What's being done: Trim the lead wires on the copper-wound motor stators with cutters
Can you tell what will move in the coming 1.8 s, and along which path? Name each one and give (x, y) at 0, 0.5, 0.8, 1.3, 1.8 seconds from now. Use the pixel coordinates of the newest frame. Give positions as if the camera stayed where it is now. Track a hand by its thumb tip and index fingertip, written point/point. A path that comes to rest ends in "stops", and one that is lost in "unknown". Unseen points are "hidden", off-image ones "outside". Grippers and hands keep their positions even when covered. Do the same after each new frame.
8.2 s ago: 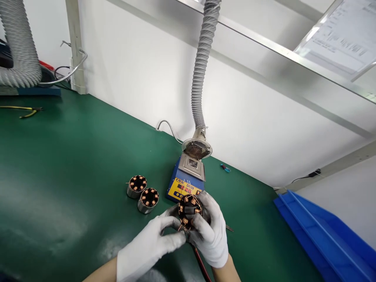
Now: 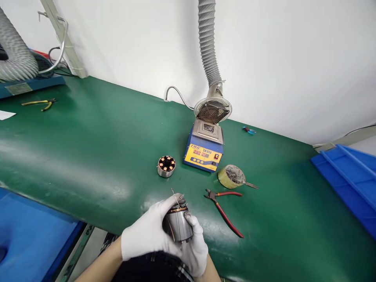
copper-wound motor stator: (178, 222) (181, 224) (178, 227) (166, 224) (166, 223)
left hand: (181, 247)/(182, 198) (173, 246)/(174, 199) (172, 200)/(170, 199) (180, 197)/(180, 201) (168, 199)/(165, 195)
right hand: (186, 213)/(173, 212) (192, 208)/(170, 209) (188, 210)/(164, 220) (150, 234)/(178, 201) (153, 229)/(183, 201)

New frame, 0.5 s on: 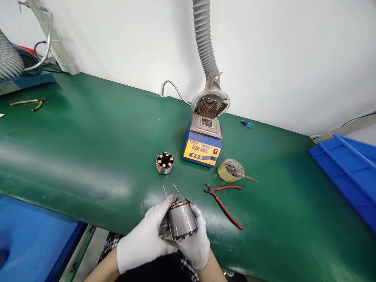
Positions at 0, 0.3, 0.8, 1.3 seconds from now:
copper-wound motor stator: (182, 220) (179, 223) (167, 221) (166, 220)
left hand: (174, 242)/(174, 195) (171, 197)/(170, 196) (180, 194)/(180, 197) (167, 196)/(164, 192)
right hand: (192, 204)/(171, 206) (189, 206)/(164, 217) (151, 231)/(178, 198) (154, 226)/(183, 198)

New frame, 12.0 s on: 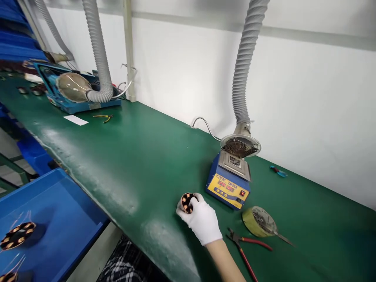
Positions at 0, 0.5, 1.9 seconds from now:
copper-wound motor stator: (187, 204) (196, 229) (204, 253)
right hand: (180, 210)/(186, 206) (193, 231)/(195, 219) (215, 243)/(193, 236)

